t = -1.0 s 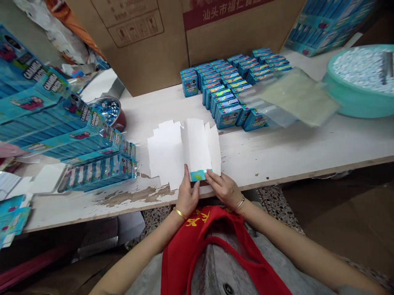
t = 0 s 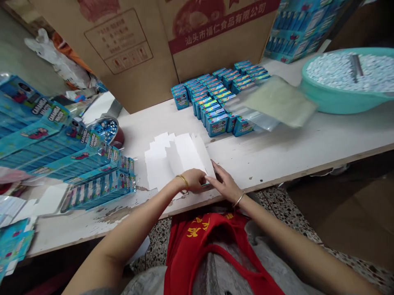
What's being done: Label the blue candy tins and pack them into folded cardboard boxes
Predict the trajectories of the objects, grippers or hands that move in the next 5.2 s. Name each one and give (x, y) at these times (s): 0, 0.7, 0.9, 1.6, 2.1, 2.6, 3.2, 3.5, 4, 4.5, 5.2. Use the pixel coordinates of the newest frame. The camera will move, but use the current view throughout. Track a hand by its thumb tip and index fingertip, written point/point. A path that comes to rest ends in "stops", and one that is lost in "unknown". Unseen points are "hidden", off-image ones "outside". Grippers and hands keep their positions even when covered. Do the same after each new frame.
folding cardboard display box: (193, 159) (203, 176) (205, 178) (205, 180) (216, 162) (216, 163) (217, 164) (216, 163) (216, 163) (217, 167) (215, 164)
left hand: (201, 190)/(203, 188) (198, 164)/(202, 160) (200, 161)/(201, 163) (200, 163)/(203, 165) (206, 173)/(208, 173) (209, 175)/(207, 175) (210, 169)/(214, 166) (212, 172)/(213, 171) (190, 165)/(202, 170) (216, 196)/(213, 188) (220, 187)/(215, 190)
right hand: (207, 179)/(211, 158) (219, 170)/(214, 160) (221, 168)/(218, 166) (218, 166)/(215, 167) (228, 152)/(220, 147) (230, 171)/(224, 167) (223, 169)/(232, 174) (225, 170)/(232, 170) (202, 190)/(207, 184) (229, 185)/(231, 188) (226, 184)/(225, 185)

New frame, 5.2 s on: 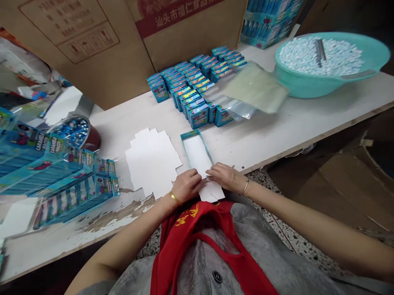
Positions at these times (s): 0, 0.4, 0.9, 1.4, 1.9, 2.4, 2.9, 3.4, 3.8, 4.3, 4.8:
folding cardboard display box: (199, 159) (202, 158) (201, 157) (197, 151) (193, 151) (194, 150) (197, 152) stops
stack of clear plastic bags: (249, 91) (249, 91) (249, 91) (249, 91) (249, 91) (249, 91) (263, 71) (268, 138) (267, 138) (266, 136) (269, 144)
bunch of blue candy tins: (198, 113) (198, 113) (198, 113) (198, 113) (198, 113) (198, 113) (198, 113) (198, 113) (196, 107) (196, 102) (189, 123)
left hand: (203, 182)/(199, 185) (204, 178)/(200, 183) (204, 177)/(201, 181) (201, 172)/(201, 166) (205, 175)/(201, 178) (205, 176)/(204, 168) (216, 119)/(217, 113) (221, 112)/(214, 89) (222, 112)/(219, 92) (225, 108)/(219, 78) (191, 128)/(179, 95)
right hand: (210, 178)/(209, 178) (222, 180)/(208, 176) (221, 185)/(211, 178) (210, 177)/(206, 172) (205, 173)/(205, 176) (223, 145)/(228, 115) (261, 78)/(255, 76) (249, 158)/(236, 146) (223, 168)/(232, 141) (229, 146)/(237, 131) (205, 155)/(213, 132)

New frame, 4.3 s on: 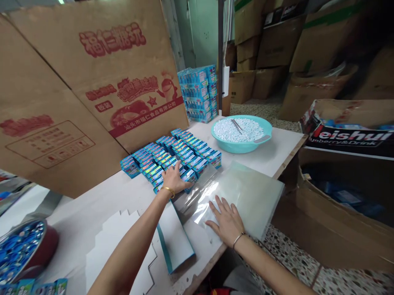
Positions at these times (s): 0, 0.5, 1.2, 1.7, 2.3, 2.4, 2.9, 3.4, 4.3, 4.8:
folding cardboard display box: (175, 238) (175, 244) (172, 247) (174, 242) (164, 246) (164, 243) (170, 241) (169, 242) (179, 247) (168, 241)
stack of clear plastic bags: (237, 199) (245, 205) stops
bunch of blue candy tins: (166, 184) (159, 212) (162, 224) (166, 214) (154, 206) (154, 206) (154, 206) (154, 206) (170, 217) (160, 213)
bunch of blue candy tins: (187, 175) (187, 175) (187, 175) (187, 175) (200, 166) (200, 165) (197, 171) (168, 248) (181, 252) (167, 248)
left hand: (192, 184)/(181, 162) (158, 223)/(146, 190) (163, 237)/(160, 201) (165, 231)/(162, 199) (210, 169)/(193, 153) (209, 170)/(195, 155) (203, 180)/(188, 152) (168, 280)/(163, 230) (188, 289)/(179, 228) outside/(223, 275)
right hand: (207, 221)/(209, 203) (183, 243)/(186, 212) (187, 246)/(178, 220) (187, 246)/(178, 219) (179, 243)/(175, 221) (176, 242)/(175, 220) (182, 240)/(180, 218) (184, 238)/(179, 222) (209, 229)/(208, 215) (206, 218)/(201, 216)

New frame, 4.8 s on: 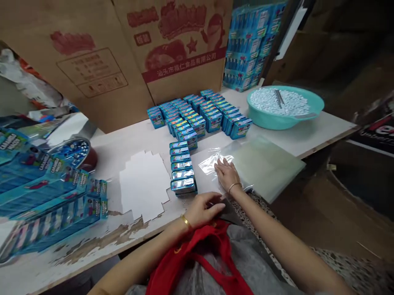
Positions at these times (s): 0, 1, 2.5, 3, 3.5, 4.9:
bunch of blue candy tins: (183, 177) (183, 177) (183, 177) (182, 182) (181, 189) hidden
single clear plastic bag: (222, 166) (225, 164) (223, 162) (218, 159) (217, 159) (212, 173)
left hand: (226, 206)/(226, 199) (226, 174)/(218, 170) (164, 148)/(165, 151) unknown
right hand: (216, 168)/(212, 166) (225, 158)/(219, 157) (219, 155)/(214, 153) (197, 167)/(192, 168) (217, 153)/(212, 154) (197, 190)/(191, 184)

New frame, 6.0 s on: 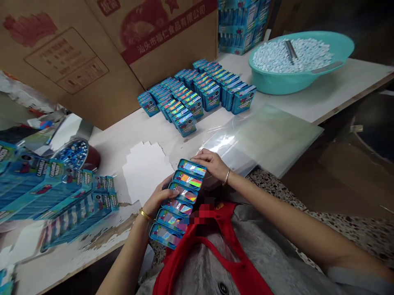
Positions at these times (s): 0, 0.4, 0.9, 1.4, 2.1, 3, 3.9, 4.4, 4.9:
folding cardboard display box: (180, 208) (182, 195) (179, 193) (179, 193) (179, 193) (179, 193) (165, 221) (159, 239) (156, 190)
bunch of blue candy tins: (188, 179) (188, 170) (187, 168) (187, 168) (187, 168) (187, 168) (156, 195) (141, 219) (138, 189)
bunch of blue candy tins: (171, 221) (173, 207) (170, 202) (170, 202) (170, 202) (170, 202) (161, 238) (160, 256) (166, 182)
single clear plastic bag: (219, 152) (215, 147) (205, 149) (198, 145) (193, 147) (175, 163) (154, 197) (151, 234) (152, 186)
left hand: (179, 191)/(183, 174) (174, 172)/(179, 176) (180, 155)/(181, 155) (179, 152)/(178, 158) (173, 163)/(175, 161) (155, 187)/(156, 194) (144, 228)/(145, 236) (154, 280)/(155, 292) (185, 203)/(186, 212)
right hand: (193, 160)/(191, 161) (198, 156)/(193, 156) (206, 162)/(206, 164) (203, 159)/(203, 163) (198, 172)/(201, 172) (188, 178)/(192, 181) (179, 204)/(183, 206) (188, 228)/(194, 231) (182, 168)/(187, 175)

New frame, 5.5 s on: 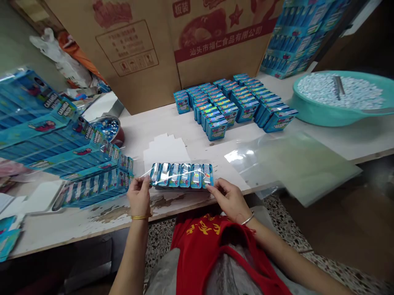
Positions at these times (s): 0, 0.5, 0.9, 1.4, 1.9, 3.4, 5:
folding cardboard display box: (182, 180) (183, 179) (183, 180) (184, 179) (182, 179) (187, 181) (67, 196)
bunch of blue candy tins: (166, 175) (167, 176) (168, 176) (167, 177) (166, 176) (169, 179) (42, 193)
bunch of blue candy tins: (198, 175) (199, 173) (199, 174) (198, 172) (196, 171) (200, 173) (81, 179)
single clear plastic bag: (179, 175) (181, 175) (181, 175) (181, 174) (180, 174) (186, 175) (66, 188)
left hand: (151, 176)/(148, 180) (154, 176)/(154, 177) (154, 176)/(155, 179) (155, 178)/(155, 181) (156, 177)/(158, 178) (157, 178)/(153, 184) (22, 194)/(11, 193)
right hand: (208, 186)/(216, 194) (206, 175)/(210, 180) (203, 178)/(214, 184) (206, 164)/(216, 158) (199, 157)/(210, 150) (215, 168)/(225, 173) (151, 170)/(154, 166)

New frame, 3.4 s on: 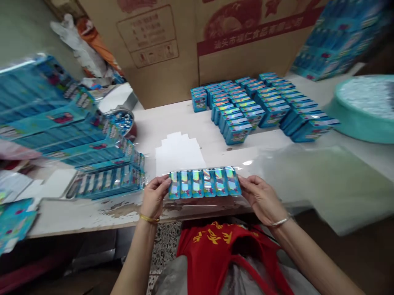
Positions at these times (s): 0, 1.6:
folding cardboard display box: (204, 188) (80, 191)
bunch of blue candy tins: (185, 184) (56, 186)
bunch of blue candy tins: (222, 182) (94, 174)
single clear plastic bag: (203, 181) (79, 182)
left hand: (172, 181)/(166, 186) (36, 185)/(26, 184)
right hand: (239, 178)/(247, 184) (165, 171)/(167, 166)

